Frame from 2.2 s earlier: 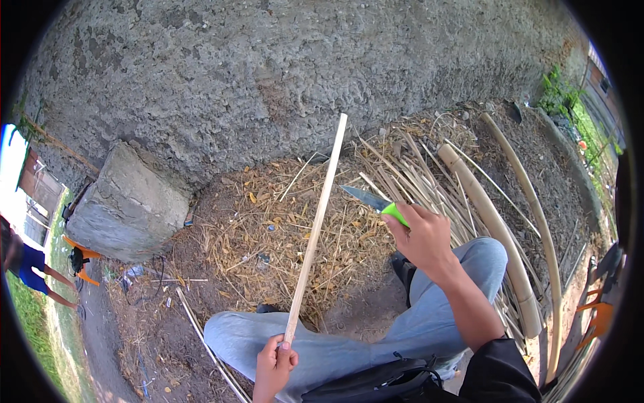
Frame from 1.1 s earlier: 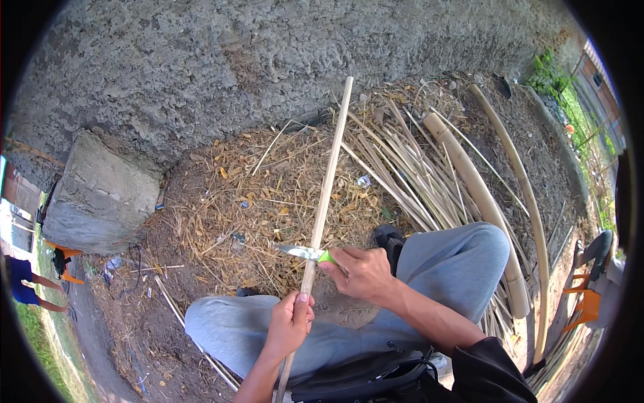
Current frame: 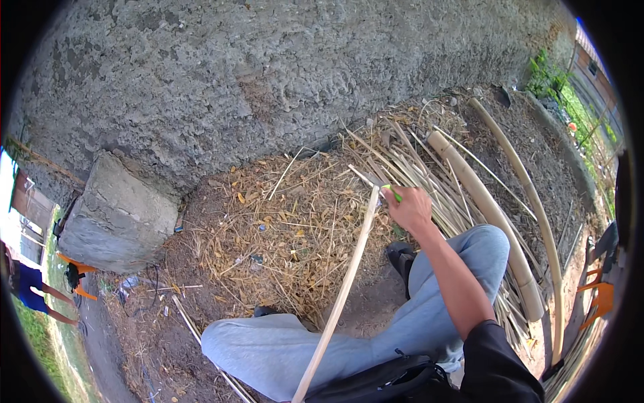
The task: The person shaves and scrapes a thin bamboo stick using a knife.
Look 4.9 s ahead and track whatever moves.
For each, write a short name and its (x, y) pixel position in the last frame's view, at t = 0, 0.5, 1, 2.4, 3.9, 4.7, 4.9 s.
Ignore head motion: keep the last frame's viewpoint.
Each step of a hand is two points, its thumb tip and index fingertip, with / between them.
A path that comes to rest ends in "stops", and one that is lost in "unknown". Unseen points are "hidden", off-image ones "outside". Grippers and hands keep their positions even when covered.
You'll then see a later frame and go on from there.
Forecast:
thin bamboo stick: (342, 297) (294, 265) (327, 267) (314, 262) (319, 240) (331, 234) (337, 258)
green-handled knife: (385, 191) (371, 229) (385, 191) (367, 213) (343, 244) (332, 248) (377, 186)
left hand: outside (293, 378)/(289, 370) (305, 382)/(293, 370) (303, 362)/(293, 351) (301, 357)/(292, 346) (304, 357)/(298, 347) (298, 373)/(294, 364)
right hand: (384, 190)/(387, 195) (370, 234)/(379, 228) (361, 204)/(361, 207) (371, 233)/(380, 209) (346, 254)/(353, 248) (339, 255)/(348, 250) (381, 192)/(384, 194)

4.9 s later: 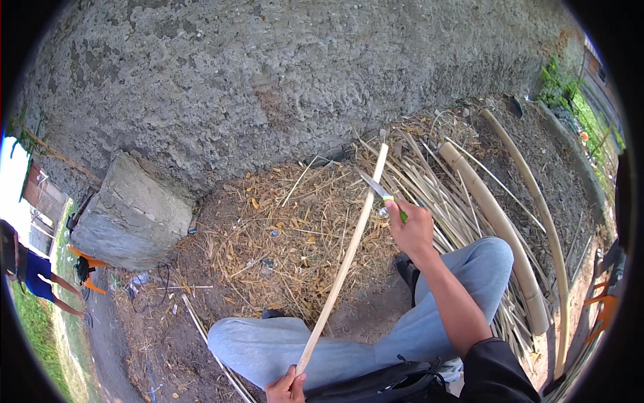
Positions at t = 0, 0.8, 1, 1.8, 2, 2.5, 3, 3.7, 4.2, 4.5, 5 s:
thin bamboo stick: (345, 266) (315, 251) (307, 241) (321, 237) (322, 239) (326, 241) (338, 247) (329, 256) (329, 292) (331, 305) (317, 287)
green-handled knife: (385, 197) (314, 323) (309, 324) (322, 301) (326, 297) (330, 287) (350, 256) (349, 242) (375, 202) (392, 199) (404, 193)
left hand: (300, 375)/(296, 366) (294, 362)/(291, 353) (300, 341)/(307, 342) (310, 323)/(323, 324) (323, 325)/(327, 326) (325, 328)/(317, 335) (324, 354)/(310, 360) (311, 377)/(302, 378) outside outside (289, 389)/(277, 394)
right hand: (389, 204)/(392, 205) (322, 326)/(325, 314) (318, 333)/(322, 320) (329, 308)/(333, 296) (330, 306)/(335, 293) (334, 293)/(341, 283) (351, 267)/(356, 260) (353, 249)/(360, 243) (372, 210)/(378, 210) (391, 199)/(395, 206) (386, 199)/(381, 213)

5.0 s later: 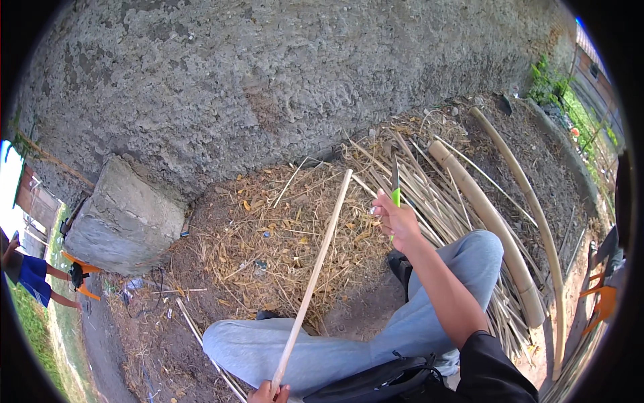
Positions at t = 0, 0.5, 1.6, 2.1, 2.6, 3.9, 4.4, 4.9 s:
thin bamboo stick: (312, 284) (330, 290) (341, 296) (333, 299) (293, 242) (312, 247) (316, 236) (316, 231)
green-handled knife: (395, 188) (404, 198) (402, 187) (408, 188) (372, 254) (334, 264) (325, 279) (327, 279)
left hand: (288, 387)/(277, 393) (292, 390)/(282, 395) (293, 395)/(289, 396) (292, 395)/(288, 401) (291, 359)/(292, 367) (308, 275)/(316, 276) (310, 287)/(317, 293) (312, 286)/(321, 293)
right hand: (378, 195)/(374, 209) (390, 195)/(386, 203) (386, 192)/(384, 201) (394, 189)/(393, 196) (365, 254)/(376, 250) (336, 270)/(335, 257) (326, 288)/(324, 271) (328, 287)/(328, 273)

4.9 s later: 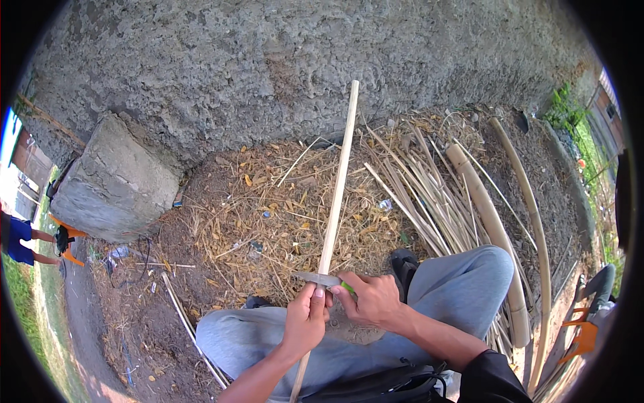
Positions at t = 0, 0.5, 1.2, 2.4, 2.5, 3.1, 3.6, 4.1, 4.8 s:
thin bamboo stick: (332, 227) (323, 228) (323, 232) (325, 244) (332, 249) (353, 247) (334, 250) (327, 273) (321, 301)
green-handled knife: (338, 282) (336, 275) (332, 276) (335, 276) (341, 255) (362, 245) (356, 232) (357, 224) (375, 202)
left hand: (321, 289)/(330, 296) (321, 287)/(329, 287) (321, 287)/(324, 297) (325, 291)/(328, 295) (331, 295)/(333, 299) (336, 312)/(338, 316) (318, 328)/(317, 315) (301, 366)/(300, 348) (282, 402)/(286, 398)
right hand: (338, 291)/(340, 275) (340, 286)/(356, 277) (334, 284)/(354, 278) (341, 277)/(358, 276) (347, 263)/(365, 264) (370, 250)/(383, 243) (368, 237)/(376, 234) (373, 229)/(376, 230) (386, 211)/(390, 210)

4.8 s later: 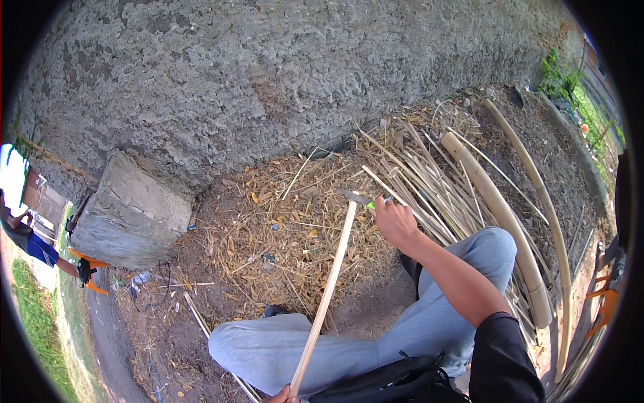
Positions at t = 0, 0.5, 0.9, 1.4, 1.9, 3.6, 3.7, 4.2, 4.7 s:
thin bamboo stick: (325, 300) (285, 291) (286, 281) (279, 275) (326, 249) (325, 246) (324, 249) (333, 248) (328, 240)
green-handled knife: (368, 203) (359, 213) (274, 384) (335, 253) (362, 250) (335, 303) (339, 291) (365, 221) (337, 293)
left hand: (294, 399)/(298, 394) (288, 386)/(287, 379) (289, 375)/(285, 365) (295, 373)/(293, 367) (324, 315)/(326, 306) (313, 304)/(328, 314) (313, 305)/(328, 316) (314, 316)/(331, 329) (316, 307)/(332, 318)
right hand: (380, 209)/(384, 208) (356, 234)/(368, 231) outside (358, 273)/(374, 263) (364, 261)/(368, 256) (339, 307)/(348, 301) (340, 301)/(352, 295) (362, 235)/(374, 236) (341, 301)/(351, 295)

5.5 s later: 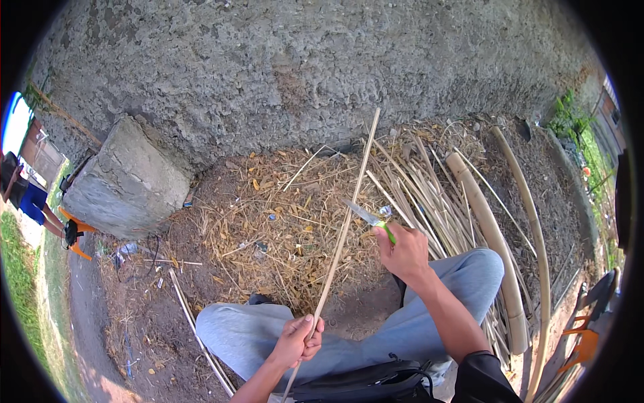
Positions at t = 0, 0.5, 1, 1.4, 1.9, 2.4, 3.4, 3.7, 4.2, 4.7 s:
thin bamboo stick: (339, 247) (338, 245) (343, 246) (346, 250) (351, 254) (341, 245) (343, 281) (338, 292) (329, 274) (308, 260)
green-handled knife: (378, 223) (342, 269) (371, 230) (327, 296) (380, 217) (343, 274) (395, 197) (398, 201) (385, 245) (375, 234)
right hand: (376, 232)/(386, 235) (340, 282)/(352, 279) (368, 240)/(377, 243) (329, 306)/(342, 298) (375, 227)/(386, 231) (348, 278)/(360, 277) (392, 205)/(400, 212) (398, 205)/(408, 215) (385, 243)/(395, 253) (374, 239)/(381, 250)

